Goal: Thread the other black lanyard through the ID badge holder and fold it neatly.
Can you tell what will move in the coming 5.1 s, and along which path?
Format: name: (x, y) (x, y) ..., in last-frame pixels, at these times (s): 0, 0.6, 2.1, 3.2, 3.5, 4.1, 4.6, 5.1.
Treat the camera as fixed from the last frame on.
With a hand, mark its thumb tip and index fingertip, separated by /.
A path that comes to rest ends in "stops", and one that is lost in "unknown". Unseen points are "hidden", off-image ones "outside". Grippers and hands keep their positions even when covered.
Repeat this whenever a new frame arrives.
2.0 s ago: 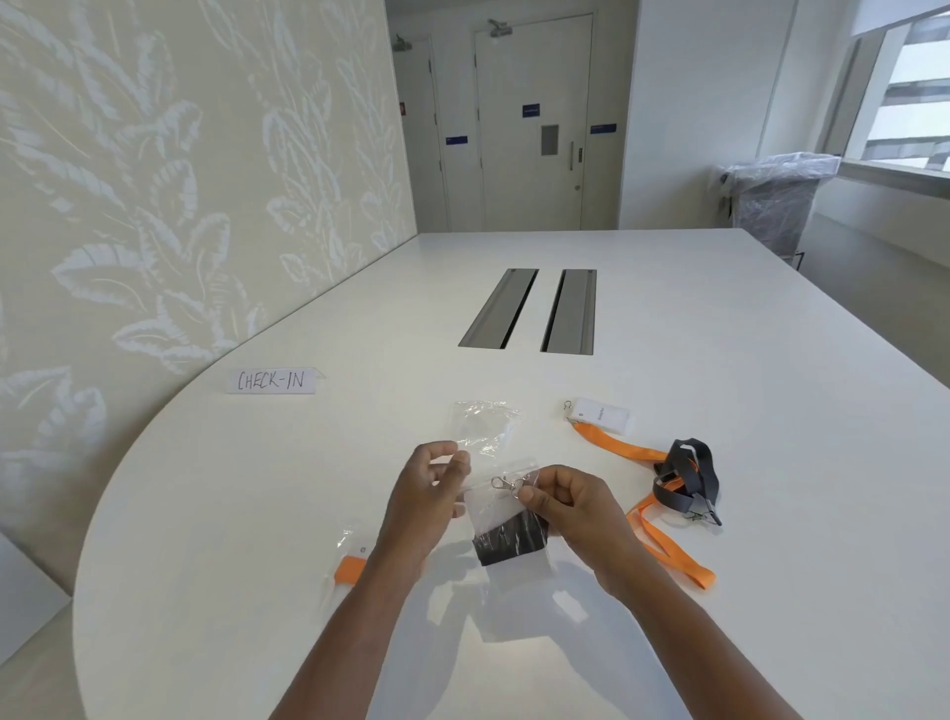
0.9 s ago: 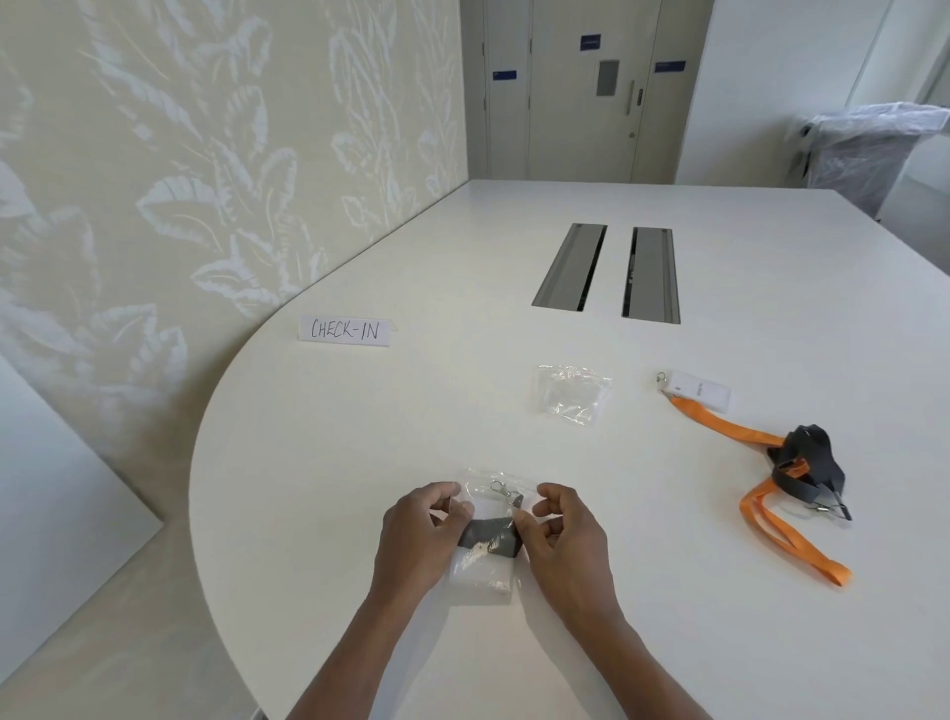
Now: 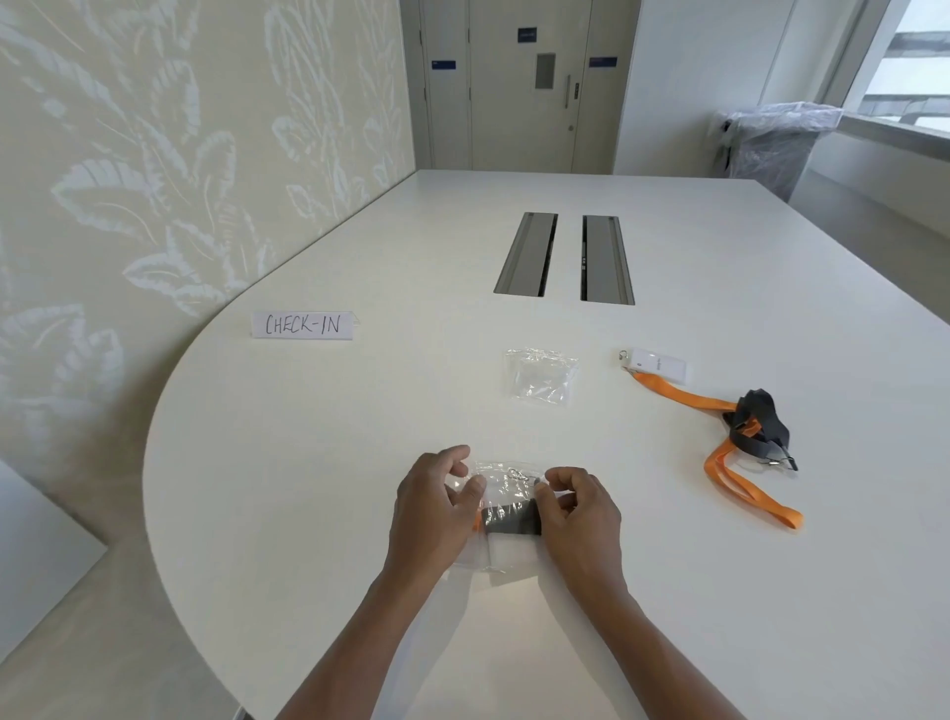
badge holder with black lanyard: (760, 430) (760, 430) (758, 430) (806, 385) (794, 365) (748, 365) (638, 368) (682, 337)
left hand: (478, 475)/(470, 446) (573, 440)/(573, 422) (742, 449)/(723, 422) (794, 411)/(758, 356) (775, 414)/(736, 361) (719, 396)/(652, 336) (626, 375)/(618, 373) (691, 331)/(692, 301)
right hand: (544, 483)/(545, 481) (607, 448)/(606, 440) (771, 437)/(766, 441) (890, 193)/(867, 193) (926, 142)/(922, 147) (928, 130)/(911, 125) (919, 228)/(904, 244) (708, 360)/(710, 348)

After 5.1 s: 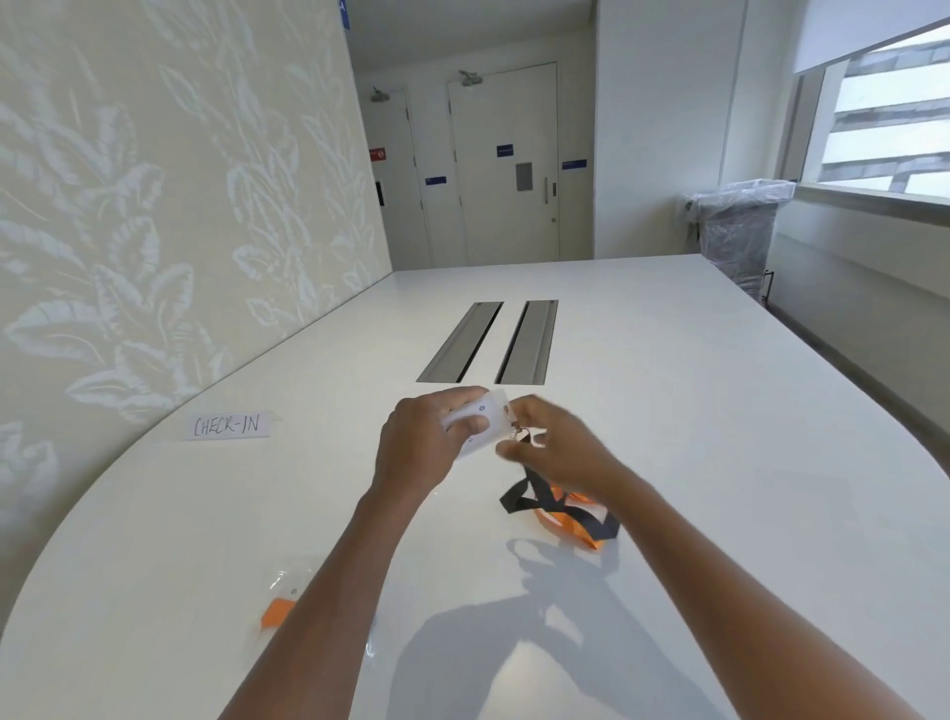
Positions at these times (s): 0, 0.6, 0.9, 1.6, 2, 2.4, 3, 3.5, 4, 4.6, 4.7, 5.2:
badge holder with black lanyard: (484, 422) (412, 442) (388, 422) (402, 398) (390, 404) (403, 428) (418, 490) (352, 420) (336, 375) (364, 369) (359, 368) (371, 365)
left hand: (479, 417)/(479, 389) (417, 423)/(417, 421) (373, 422)/(376, 402) (374, 380)/(383, 378) (374, 411)/(380, 410) (379, 425)/(391, 430) (399, 477)/(406, 480) (353, 420)/(362, 430) (329, 377)/(336, 397) (339, 368)/(345, 384) (336, 368)/(342, 382) (333, 369)/(343, 374)
right hand: (502, 443)/(507, 431) (513, 391)/(511, 408) (531, 398)/(532, 396) (431, 418)/(423, 429) (435, 446)/(420, 460) (398, 469)/(391, 491) (470, 386)/(427, 376) (380, 395)/(362, 400) (343, 510)/(360, 478) (363, 424)/(366, 435) (370, 425)/(363, 440) (385, 486)/(391, 500)

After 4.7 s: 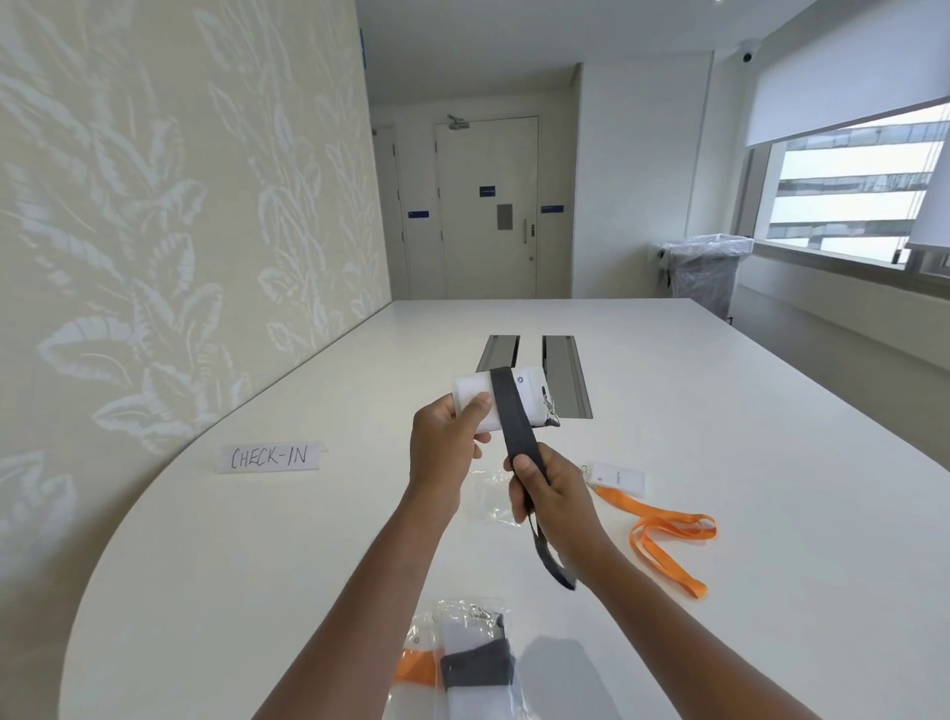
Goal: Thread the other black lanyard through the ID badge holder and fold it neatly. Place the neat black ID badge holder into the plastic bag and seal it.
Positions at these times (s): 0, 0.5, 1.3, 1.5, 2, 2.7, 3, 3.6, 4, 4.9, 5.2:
badge holder with black lanyard: (505, 399) (516, 397) (533, 519) (513, 486) (485, 460) (516, 470) (542, 493) (584, 562) (594, 593) stops
left hand: (482, 399)/(487, 413) (493, 399)/(501, 405) (514, 506)/(506, 512) (490, 476)/(490, 482) (469, 458)/(469, 463) (499, 473)/(501, 481) (533, 503)/(530, 511) (571, 554)/(565, 568) (574, 591)/(570, 613) (573, 586)/(553, 582) (567, 562)/(524, 559)
right hand: (516, 458)/(510, 474) (518, 522)/(527, 537) (568, 431)/(534, 438) (567, 463)/(510, 464) (516, 533)/(497, 497) (526, 515)/(512, 506) (554, 497)/(543, 496) (592, 565)/(602, 538) (595, 587)/(606, 555) (591, 586)/(602, 549) (584, 559)/(602, 534)

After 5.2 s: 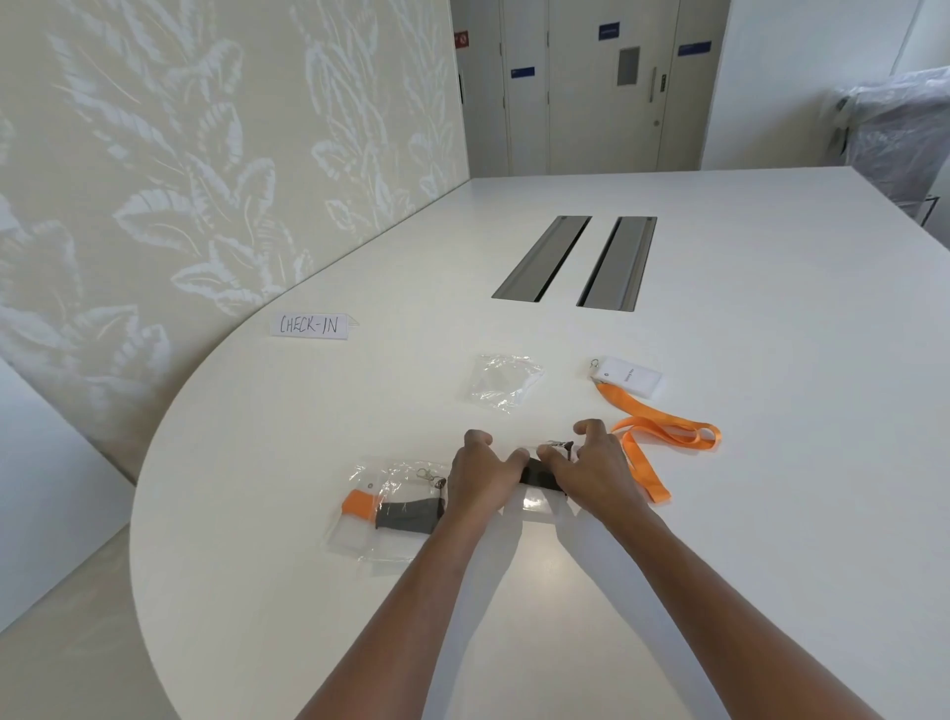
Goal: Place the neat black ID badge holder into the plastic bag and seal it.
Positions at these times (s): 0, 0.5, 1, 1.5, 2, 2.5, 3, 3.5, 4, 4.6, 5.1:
clear plastic bag: (503, 380) (503, 380) (503, 380) (510, 376) (525, 364) (530, 381) (530, 389) (526, 382) (525, 388) (545, 384) (520, 398)
left hand: (523, 447)/(490, 438) (512, 403)/(502, 390) (522, 394)/(493, 362) (494, 388)/(493, 381) (490, 370)/(501, 375) (517, 393)/(515, 394) (529, 372)/(524, 386) (510, 367)/(516, 380) (492, 376)/(492, 392) (567, 431)/(527, 341) (533, 438)/(517, 360)
right hand: (542, 447)/(577, 428) (543, 392)/(553, 379) (530, 407)/(544, 381) (536, 397)/(545, 379) (557, 346)/(550, 375) (557, 390)/(551, 394) (535, 402)/(538, 406) (532, 379)/(534, 391) (555, 385)/(550, 389) (554, 369)/(553, 372) (527, 379)/(525, 387)

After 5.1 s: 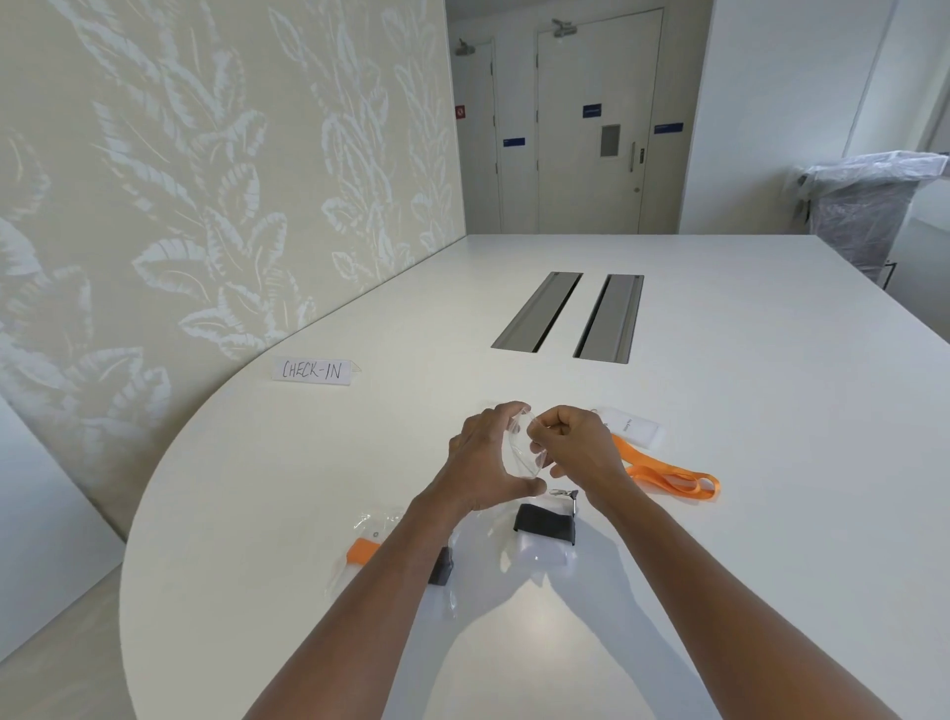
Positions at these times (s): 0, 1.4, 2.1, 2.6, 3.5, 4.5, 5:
badge holder with black lanyard: (545, 528) (553, 534) (561, 512) (566, 520) (556, 490) (565, 456) (567, 450)
clear plastic bag: (524, 445) (496, 483) (523, 524) (531, 531) (509, 488) (535, 480) (530, 476)
left hand: (541, 485)/(524, 409) (504, 505)/(494, 441) (531, 550)/(532, 497) (533, 555)/(536, 500) (514, 516)/(508, 453) (551, 514)/(546, 475) (547, 511)/(541, 467)
right hand: (534, 427)/(533, 435) (541, 535)/(536, 500) (544, 504)/(560, 477) (551, 508)/(592, 498) (560, 476)/(570, 470) (567, 451)/(574, 454) (571, 449)/(578, 442)

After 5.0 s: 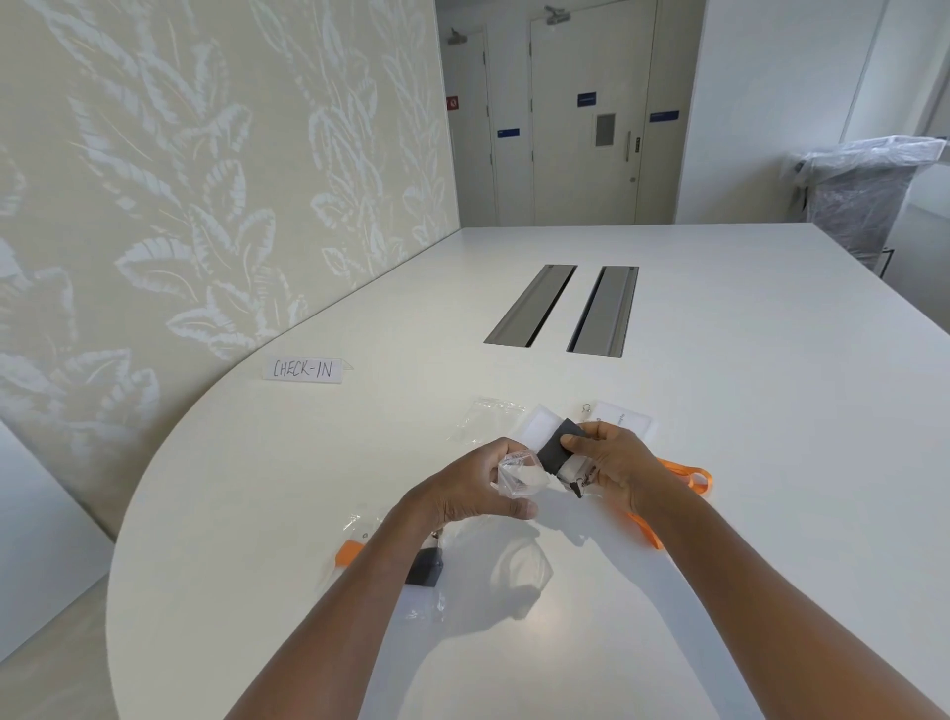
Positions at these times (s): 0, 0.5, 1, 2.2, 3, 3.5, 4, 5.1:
badge holder with black lanyard: (557, 447) (549, 450) (535, 468) (548, 484) (549, 509) (548, 480) (541, 489) (525, 500)
clear plastic bag: (520, 475) (490, 477) (494, 470) (521, 482) (498, 472) (519, 474) (529, 486) (524, 498)
left hand: (536, 510)/(530, 465) (490, 493)/(485, 440) (493, 487)/(489, 436) (546, 507)/(528, 435) (528, 486)/(531, 495) (550, 501)/(552, 505) (535, 482)/(537, 487) (511, 447)/(517, 457)
right hand: (562, 446)/(569, 439) (549, 453)/(561, 438) (534, 471)/(549, 452) (544, 486)/(563, 472) (548, 498)/(559, 487) (549, 482)/(568, 479) (542, 487)/(555, 476) (523, 452)/(518, 450)

